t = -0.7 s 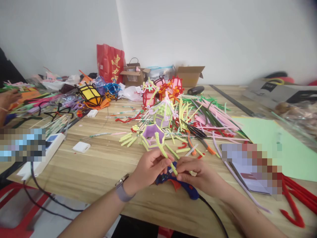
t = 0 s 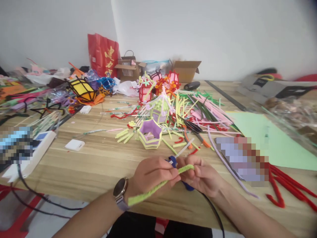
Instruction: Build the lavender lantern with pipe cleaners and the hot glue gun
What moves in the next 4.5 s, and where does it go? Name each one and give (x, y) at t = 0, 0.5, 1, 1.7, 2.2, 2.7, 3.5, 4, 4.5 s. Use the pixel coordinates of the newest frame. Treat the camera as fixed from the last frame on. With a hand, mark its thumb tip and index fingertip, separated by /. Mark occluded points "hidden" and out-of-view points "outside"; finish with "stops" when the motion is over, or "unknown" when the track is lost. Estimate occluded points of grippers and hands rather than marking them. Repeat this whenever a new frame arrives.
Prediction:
light green pipe cleaner: (161, 184) (184, 200) (179, 192) (163, 145) (169, 153) (170, 153) (173, 146) (187, 141) (185, 142)
left hand: (178, 179)/(180, 181) (183, 191)/(190, 185) (179, 181)/(189, 178) (171, 149)/(169, 156) (176, 155)/(173, 163) (177, 158)/(172, 164) (179, 162)/(178, 164) (177, 167)/(182, 168) (176, 163)/(177, 167)
right hand: (195, 171)/(192, 176) (191, 165)/(186, 171) (184, 158)/(182, 161) (178, 172)/(174, 163) (174, 184)/(166, 173) (175, 181)/(167, 186) (181, 172)/(171, 180) (175, 165)/(168, 168) (177, 163)/(173, 171)

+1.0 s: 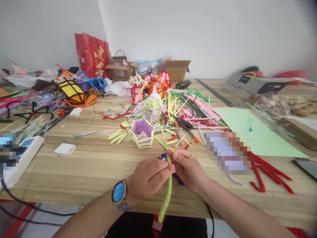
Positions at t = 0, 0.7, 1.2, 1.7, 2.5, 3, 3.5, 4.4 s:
light green pipe cleaner: (169, 186) (154, 143) (160, 150) (161, 150) (163, 143) (176, 138) (175, 139) (172, 139)
left hand: (169, 176)/(178, 172) (161, 146)/(160, 153) (166, 151)/(164, 159) (167, 154)/(163, 160) (168, 158)/(169, 160) (167, 163)/(172, 163) (167, 159)/(168, 163) (167, 163)/(169, 166)
right hand: (174, 154)/(172, 157) (169, 167)/(165, 159) (165, 179)/(157, 170) (165, 176)/(159, 181) (171, 167)/(162, 175) (166, 161)/(159, 165) (168, 159)/(165, 168) (169, 165)/(165, 172)

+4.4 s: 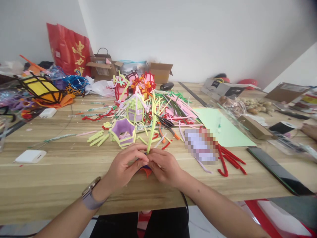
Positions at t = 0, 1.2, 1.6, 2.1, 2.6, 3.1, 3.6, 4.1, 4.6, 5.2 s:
lavender lantern with green trim: (124, 132) (124, 132) (124, 132) (124, 132) (136, 125) (130, 126) (133, 128) (131, 129) (132, 131) (136, 133)
light green pipe cleaner: (151, 137) (147, 142) (158, 140) (129, 135) (156, 113) (139, 126) (138, 129) (139, 126) (137, 129) (139, 134)
left hand: (146, 159)/(148, 163) (141, 163)/(146, 166) (142, 161)/(148, 162) (103, 139)/(102, 141) (129, 137)/(127, 138) (131, 136)/(131, 135) (135, 139)/(136, 137) (135, 141)/(136, 137) (135, 142)/(136, 138) (137, 143)/(136, 142)
right hand: (148, 161)/(144, 168) (148, 163)/(145, 170) (152, 155)/(153, 149) (128, 146)/(126, 150) (146, 122)/(146, 124) (132, 131)/(137, 130) (128, 136)/(136, 137) (127, 135)/(137, 136) (132, 130)/(138, 130) (140, 121)/(146, 123)

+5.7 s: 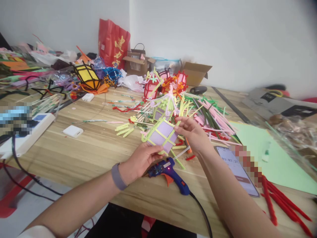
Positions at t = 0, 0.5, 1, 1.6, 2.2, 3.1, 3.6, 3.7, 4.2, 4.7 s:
lavender lantern with green trim: (163, 136) (164, 136) (163, 136) (163, 136) (165, 138) (163, 133) (145, 117) (142, 114) (144, 117) (152, 121)
light green pipe cleaner: (169, 138) (169, 138) (168, 139) (169, 139) (169, 139) (182, 140) (163, 150) stops
blue hot glue gun: (168, 171) (168, 171) (168, 171) (168, 171) (168, 171) (168, 171) (168, 171) (168, 171) (189, 169) (182, 143)
left hand: (165, 147)/(163, 145) (163, 142)/(161, 143) (166, 148)/(162, 147) (164, 145)/(161, 145) (163, 141)/(162, 144) (159, 137)/(157, 140) (144, 124)/(143, 125) (142, 123)/(141, 124) (144, 125)/(144, 126) (150, 128)/(151, 131)
right hand: (174, 127)/(176, 120) (174, 126)/(177, 122) (173, 127)/(176, 122) (172, 127)/(177, 123) (173, 127)/(178, 122) (191, 121)/(192, 119) (180, 147)/(183, 150) (176, 170)/(180, 174) (185, 188)/(178, 175) (178, 145)/(173, 148)

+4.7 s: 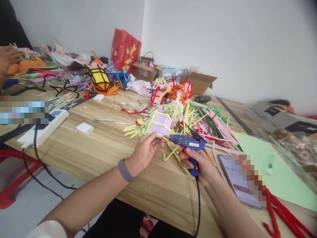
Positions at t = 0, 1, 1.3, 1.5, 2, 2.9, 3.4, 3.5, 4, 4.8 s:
lavender lantern with green trim: (160, 124) (161, 127) (162, 127) (162, 126) (161, 127) (161, 127) (161, 127) (161, 127) (160, 128) (151, 119)
blue hot glue gun: (189, 147) (190, 150) (190, 150) (190, 150) (190, 150) (190, 150) (190, 150) (190, 150) (197, 150) (181, 185)
left hand: (158, 131)/(159, 134) (161, 133)/(162, 139) (161, 133)/(163, 139) (162, 133)/(164, 139) (162, 133)/(164, 140) (162, 133)/(163, 140) (162, 133)/(163, 140) (162, 133)/(163, 140) (160, 131)/(161, 137) (146, 123)/(149, 125)
right hand: (185, 149)/(180, 152) (183, 150)/(184, 161) (182, 150)/(183, 162) (183, 150)/(183, 162) (182, 150)/(185, 163) (182, 150)/(187, 164) (182, 150)/(187, 164) (182, 150)/(186, 164) (187, 150)/(186, 161) (179, 190)/(181, 194)

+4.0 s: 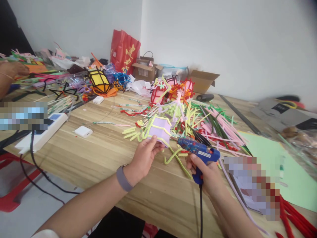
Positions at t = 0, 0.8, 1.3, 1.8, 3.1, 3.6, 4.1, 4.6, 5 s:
lavender lantern with green trim: (160, 130) (150, 121) (152, 122) (154, 123) (168, 141) (170, 142) (169, 144) stops
light green pipe cleaner: (173, 156) (173, 156) (173, 156) (173, 156) (169, 144) (171, 145) stops
blue hot glue gun: (199, 154) (183, 192) (201, 168) (192, 191) (190, 194) stops
left hand: (159, 134)/(161, 140) (145, 125)/(148, 127) (147, 126)/(150, 127) (148, 127)/(151, 129) (164, 138)/(165, 142) (165, 139)/(166, 142) (166, 140)/(166, 143) (167, 141)/(168, 144) (167, 141)/(168, 145)
right hand: (189, 154)/(188, 165) (181, 198)/(183, 201) (197, 172)/(201, 171) (192, 194)/(195, 181) (174, 141)/(170, 146) (175, 141)/(171, 146) (173, 143)/(171, 148) stops

